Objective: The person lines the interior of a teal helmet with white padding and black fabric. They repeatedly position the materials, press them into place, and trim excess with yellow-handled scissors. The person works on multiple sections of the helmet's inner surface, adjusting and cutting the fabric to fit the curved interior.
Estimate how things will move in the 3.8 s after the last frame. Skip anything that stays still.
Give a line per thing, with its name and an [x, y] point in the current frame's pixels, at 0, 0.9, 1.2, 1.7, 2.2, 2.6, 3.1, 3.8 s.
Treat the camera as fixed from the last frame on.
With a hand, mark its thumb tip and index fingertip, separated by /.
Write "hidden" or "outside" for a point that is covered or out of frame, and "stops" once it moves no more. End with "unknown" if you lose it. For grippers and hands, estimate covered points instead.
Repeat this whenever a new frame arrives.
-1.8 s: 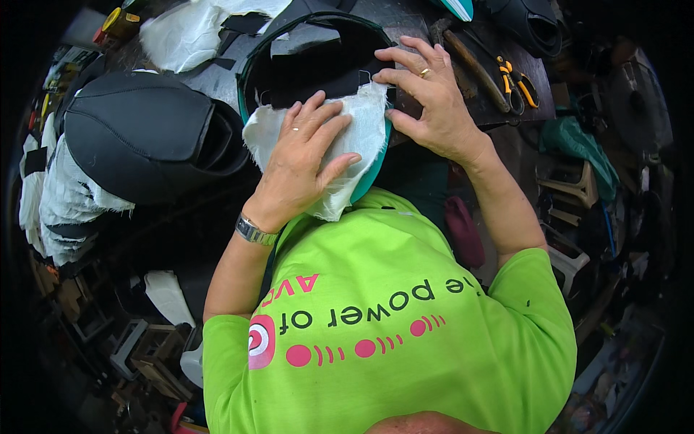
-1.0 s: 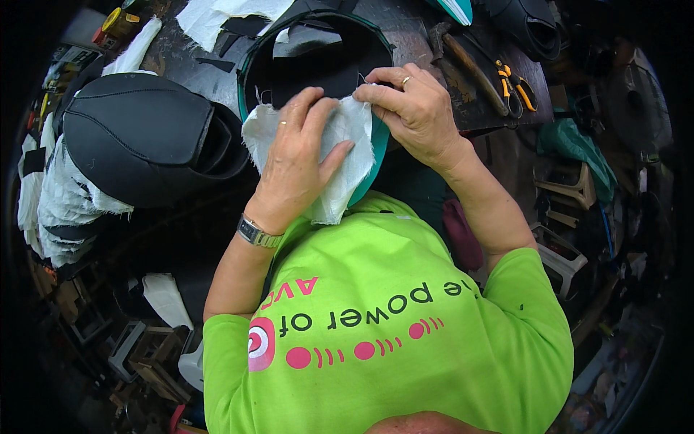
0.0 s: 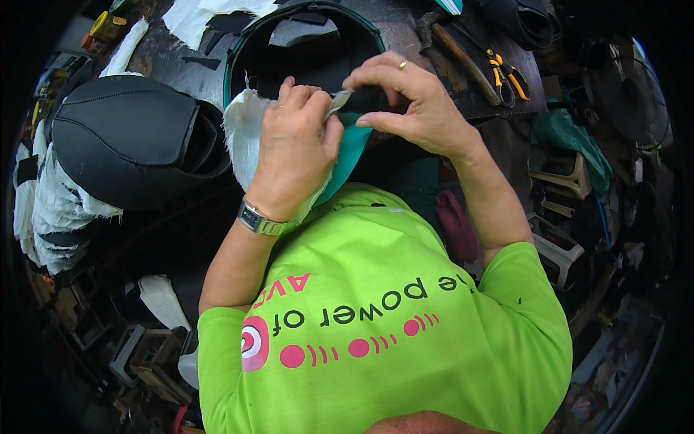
teal helmet with black lining: [304, 89] [305, 84] [310, 80] [307, 82] [308, 82] [308, 83] [309, 76] [314, 73]
frayed white fabric piece: [271, 150] [295, 145] [304, 144] [314, 146] [317, 144] [317, 145] [322, 145] [333, 141]
left hand: [333, 118]/[325, 105] [324, 132]/[329, 111] [347, 142]/[336, 104] [367, 153]/[357, 91] [366, 153]/[352, 85] [360, 150]/[352, 87] [318, 73]/[349, 42] [327, 73]/[330, 57]
right hand: [365, 119]/[355, 91] [372, 97]/[367, 86] [357, 50]/[358, 41] [361, 65]/[359, 48] [370, 74]/[353, 53] [360, 67]/[355, 56] [424, 62]/[420, 49] [510, 91]/[507, 67]

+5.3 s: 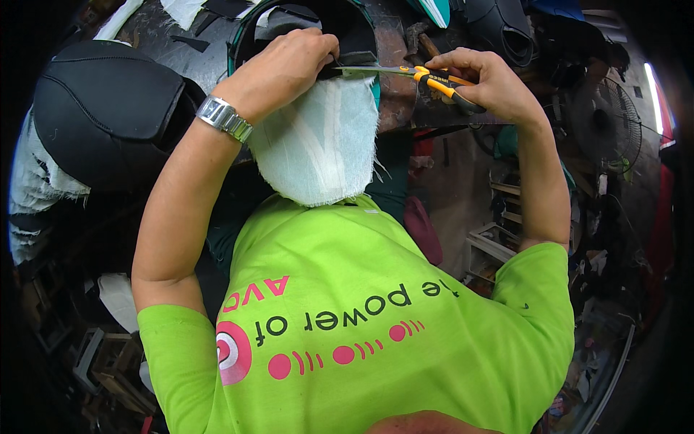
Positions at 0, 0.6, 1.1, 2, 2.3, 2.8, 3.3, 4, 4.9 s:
teal helmet with black lining: [304, 67] [304, 69] [303, 71] [304, 67] [302, 65] [308, 66] [307, 67] [310, 75] [313, 80]
frayed white fabric piece: [314, 136] [315, 134] [313, 135] [312, 133] [312, 133] [321, 135] [320, 138] [331, 146] [326, 155]
yellow-handled scissors: [423, 75] [425, 72] [425, 71] [481, 93] [490, 100] stops
left hand: [326, 55]/[326, 52] [325, 54]/[327, 51] [323, 53]/[328, 51] [327, 66]/[328, 45] [329, 66]/[326, 44] [332, 69]/[329, 48] [336, 53]/[329, 47] [319, 93]/[335, 71] [355, 129]/[376, 94]
right hand: [448, 95]/[430, 66] [449, 86]/[428, 57] [448, 84]/[429, 56] [491, 94]/[490, 78] [362, 80]/[382, 82] [379, 75]/[386, 70] [358, 72]/[354, 63] [364, 82]/[361, 74] [381, 95]/[408, 52]

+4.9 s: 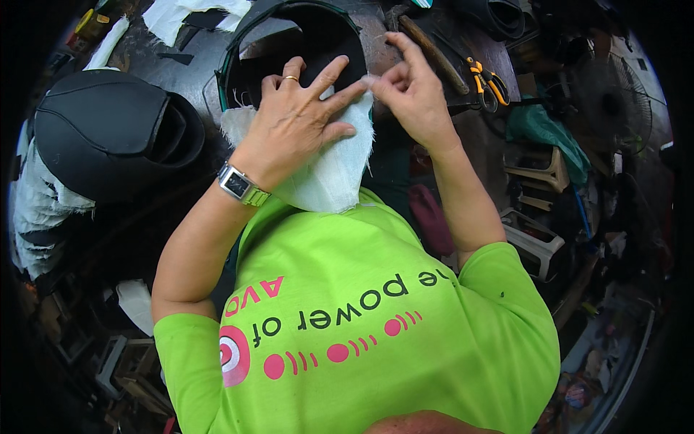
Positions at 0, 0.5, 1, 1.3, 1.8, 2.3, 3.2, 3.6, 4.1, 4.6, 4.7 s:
teal helmet with black lining: [295, 78] [298, 63] [296, 74] [296, 72] [294, 72] [298, 72] [302, 68] stops
frayed white fabric piece: [317, 150] [346, 102] [356, 100] [354, 101] [351, 88] [348, 86] [352, 80] [346, 87] [353, 85] stops
left hand: [343, 122]/[360, 83] [273, 132]/[269, 98] [295, 137]/[282, 120] [282, 143]/[273, 125] [284, 137]/[271, 120] [291, 142]/[285, 137] [276, 104]/[270, 90] [263, 88]/[257, 87] [273, 91]/[267, 85] [281, 120]/[286, 104] [288, 122]/[291, 106]
right hand: [365, 84]/[389, 37] [411, 58]/[411, 5] [303, 162]/[296, 114] [302, 150]/[297, 113] [314, 98]/[313, 91] [308, 104]/[311, 88] [306, 114]/[300, 95] [314, 120]/[292, 110] [320, 106]/[309, 98] [338, 82]/[330, 75] [340, 83]/[330, 73]

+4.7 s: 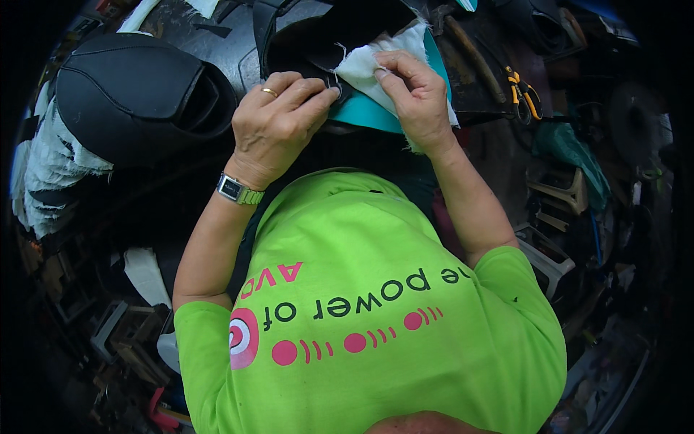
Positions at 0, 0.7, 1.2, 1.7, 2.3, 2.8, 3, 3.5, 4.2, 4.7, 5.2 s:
teal helmet with black lining: [347, 54] [347, 53] [361, 56] [362, 47] [368, 42] [370, 41] [370, 42] [370, 46] [370, 48] [384, 54] [384, 54]
frayed white fabric piece: [393, 74] [398, 78] [397, 94] [418, 65] [422, 66] [422, 68] [423, 70] [425, 77] [424, 77] [437, 86] [436, 87]
yellow-handled scissors: [516, 82] [516, 82] [516, 85] [516, 86] [517, 97] [405, 152] [400, 162] [394, 160] [388, 157] [397, 163] [392, 162]
left hand: [323, 106]/[329, 91] [320, 105]/[318, 94] [301, 113]/[319, 85] [338, 114]/[347, 89] [334, 74]/[335, 70] [336, 73]/[338, 68] [337, 73]/[342, 65] [337, 69]/[343, 61] [341, 69]/[346, 59] [355, 74]/[360, 66] [355, 74]/[360, 66]
right hand: [381, 74]/[372, 63] [368, 131]/[378, 123] [509, 76]/[510, 67] [527, 103]/[529, 82] [520, 117]/[528, 93] [425, 173]/[402, 148] [418, 181]/[391, 160] [418, 172]/[391, 169] [416, 162]/[385, 174] [425, 165]/[395, 186] [422, 168]/[371, 163]

